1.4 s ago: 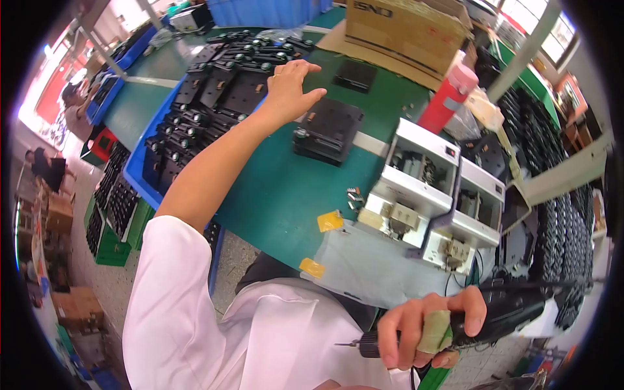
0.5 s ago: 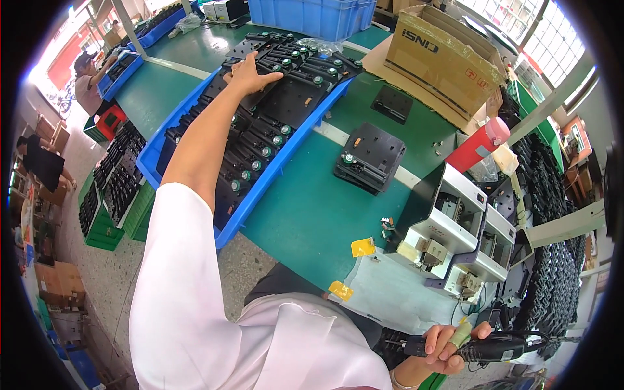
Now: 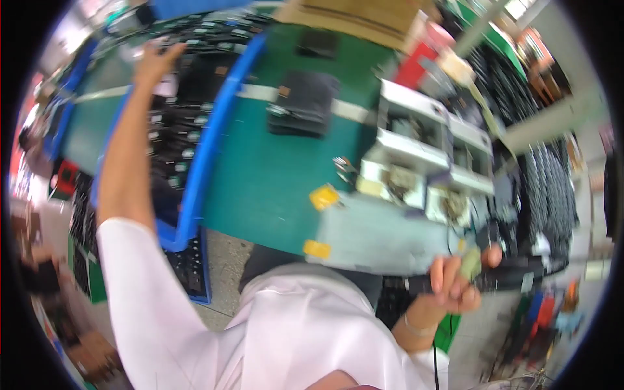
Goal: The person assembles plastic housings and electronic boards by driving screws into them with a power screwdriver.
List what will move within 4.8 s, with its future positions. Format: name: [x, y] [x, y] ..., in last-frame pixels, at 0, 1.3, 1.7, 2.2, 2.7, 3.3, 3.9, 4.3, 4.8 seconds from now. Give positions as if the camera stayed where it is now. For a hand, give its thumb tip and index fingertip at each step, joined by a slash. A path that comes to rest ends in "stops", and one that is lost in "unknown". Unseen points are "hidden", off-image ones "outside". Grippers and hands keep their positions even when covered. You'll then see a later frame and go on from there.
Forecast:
black power screwdriver: [483, 277] [485, 177] [466, 238] [450, 253] [441, 265] [448, 258] [478, 219] [470, 173] [453, 267]
black plastic housing: [166, 68] [338, 237] stops
left hand: [181, 47]/[152, 41] [352, 271]/[369, 229] [344, 272]/[358, 262] [344, 267]/[364, 265] [347, 268]/[362, 264] [358, 265]/[361, 260] [361, 265]/[366, 261] [360, 264]/[368, 260] [345, 273]/[364, 262]
right hand: [471, 292]/[495, 253] [430, 160]/[465, 136] [436, 225]/[470, 189] [412, 243]/[443, 211] [398, 252]/[436, 230] [411, 243]/[445, 221] [452, 187]/[492, 170] [434, 178]/[464, 141] [421, 266]/[455, 225]

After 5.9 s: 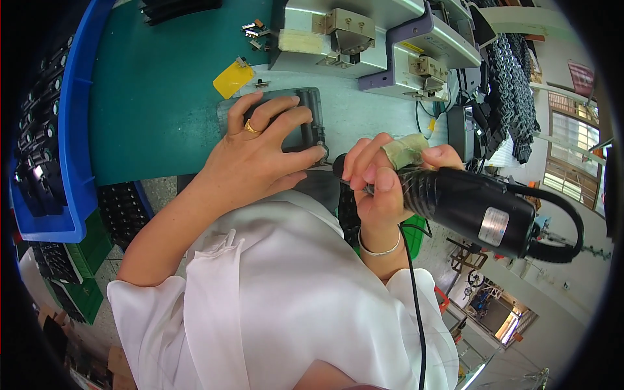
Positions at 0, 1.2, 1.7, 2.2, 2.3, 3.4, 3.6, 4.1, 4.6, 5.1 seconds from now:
black power screwdriver: [444, 197] [523, 142] [508, 160] [430, 173] [428, 171] [454, 196] [512, 180] [517, 151] [530, 107] [451, 186]
left hand: [294, 177]/[316, 159] [289, 175]/[311, 157] [265, 188]/[274, 164] [263, 182]/[277, 169] [263, 182]/[277, 170] [264, 183]/[275, 165] [266, 181]/[278, 165] [263, 180]/[276, 162] [264, 179]/[273, 159] [272, 174]/[278, 158]
right hand: [372, 174]/[425, 152] [505, 102]/[535, 105] [498, 137]/[526, 112] [350, 165]/[401, 100] [347, 161]/[400, 100] [376, 172]/[442, 137] [506, 147]/[528, 146] [503, 113]/[532, 117] [500, 78]/[525, 68] [416, 171]/[457, 117]

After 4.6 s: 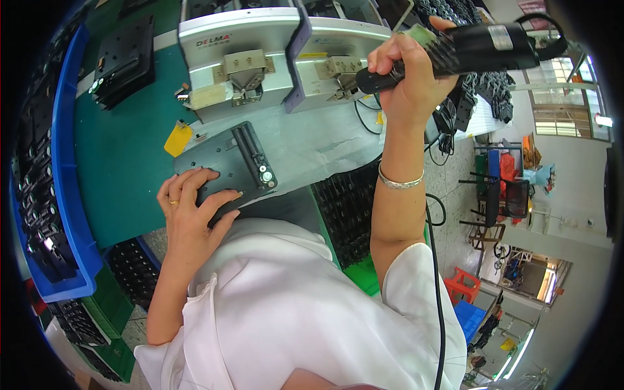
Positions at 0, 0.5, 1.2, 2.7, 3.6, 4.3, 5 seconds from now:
black power screwdriver: [453, 53] [351, 176] [295, 198] [279, 204] [402, 101] [388, 94] [406, 103]
black plastic housing: [226, 167] [229, 165] [231, 163] [230, 169] [128, 133] [89, 59] [123, 56]
left hand: [230, 215]/[230, 197] [235, 210]/[233, 195] [238, 209]/[233, 197] [234, 213]/[213, 174] [88, 166]/[113, 148] [71, 97]/[74, 91] [88, 76]/[92, 70]
right hand: [404, 40]/[431, 15] [304, 173]/[340, 103] [232, 201]/[268, 136] [223, 202]/[258, 169] [397, 81]/[410, 43] [389, 73]/[371, 88] [368, 96]/[395, 63]

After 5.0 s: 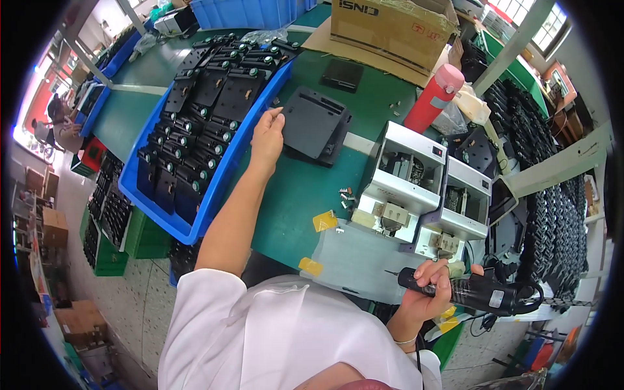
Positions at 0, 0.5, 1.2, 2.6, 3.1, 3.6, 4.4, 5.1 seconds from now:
black power screwdriver: [463, 291] [418, 259] hidden [526, 339] [482, 347] [455, 331] [448, 349] [456, 345]
black plastic housing: [312, 122] [327, 131] [317, 129] stops
black plastic housing: [209, 88] [209, 88] [209, 88] [209, 88] [209, 88] [209, 88] [209, 88] [221, 77]
left hand: [281, 115]/[285, 110] [310, 126]/[299, 118] [254, 220]/[227, 167] [253, 346]/[268, 342] [264, 312]/[264, 305] [242, 312]/[240, 310] [253, 87]/[221, 63] [250, 73]/[219, 55]
right hand: [444, 278]/[474, 260] [434, 249]/[429, 247] [463, 237]/[456, 237] [522, 330]/[497, 337] [467, 345]/[504, 308] [436, 326]/[470, 296] [432, 344]/[483, 308] [448, 335]/[488, 307]

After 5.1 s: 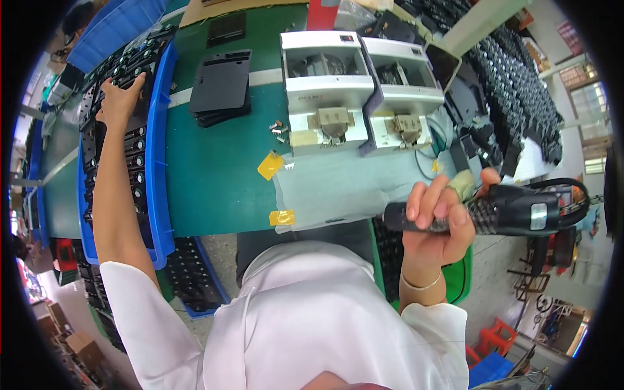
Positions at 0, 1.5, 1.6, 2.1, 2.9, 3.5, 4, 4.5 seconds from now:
black power screwdriver: [478, 214] [394, 93] [402, 92] [418, 191] [430, 209] [425, 217] [414, 216] [417, 202]
black plastic housing: [119, 97] [313, 197] [313, 198] [307, 197] stops
left hand: [142, 77]/[109, 81] [335, 226]/[336, 182] [335, 227]/[336, 185] [334, 228]/[340, 216] [343, 220]/[332, 211] [342, 219]/[342, 211] [344, 223]/[344, 212] [330, 226]/[337, 216]
right hand: [463, 206]/[487, 160] [353, 85]/[382, 41] [356, 85]/[386, 47] [381, 181]/[416, 142] [408, 201]/[444, 162] [401, 214]/[444, 166] [395, 221]/[423, 172] [382, 194]/[421, 152]

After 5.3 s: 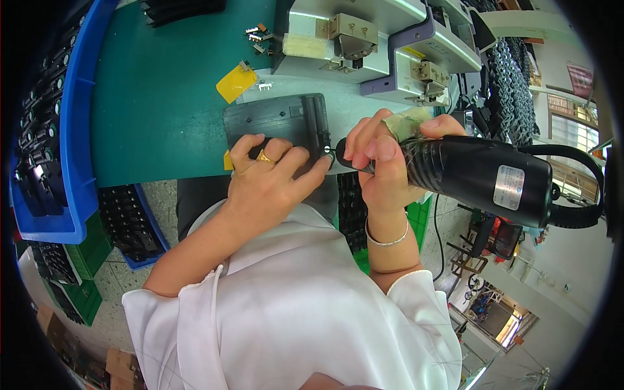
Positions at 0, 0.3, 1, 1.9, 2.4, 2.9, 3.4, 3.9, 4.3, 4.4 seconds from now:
black power screwdriver: [449, 169] [447, 165] [513, 127] [503, 38] [465, 184] [452, 189] [449, 188] [445, 206] [441, 216] [439, 214]
left hand: [306, 178]/[322, 166] [307, 177]/[321, 167] [311, 174]/[325, 162] [309, 173]/[322, 160] [309, 173]/[322, 157] [309, 173]/[321, 158] [310, 176]/[325, 158] stops
right hand: [374, 138]/[432, 114] [378, 132]/[427, 108] [493, 73]/[534, 75] [422, 9]/outside [424, 167]/[468, 120] [391, 164]/[443, 125] [396, 170]/[425, 136] [384, 175]/[429, 158] [376, 169]/[426, 156] [374, 161]/[432, 151]

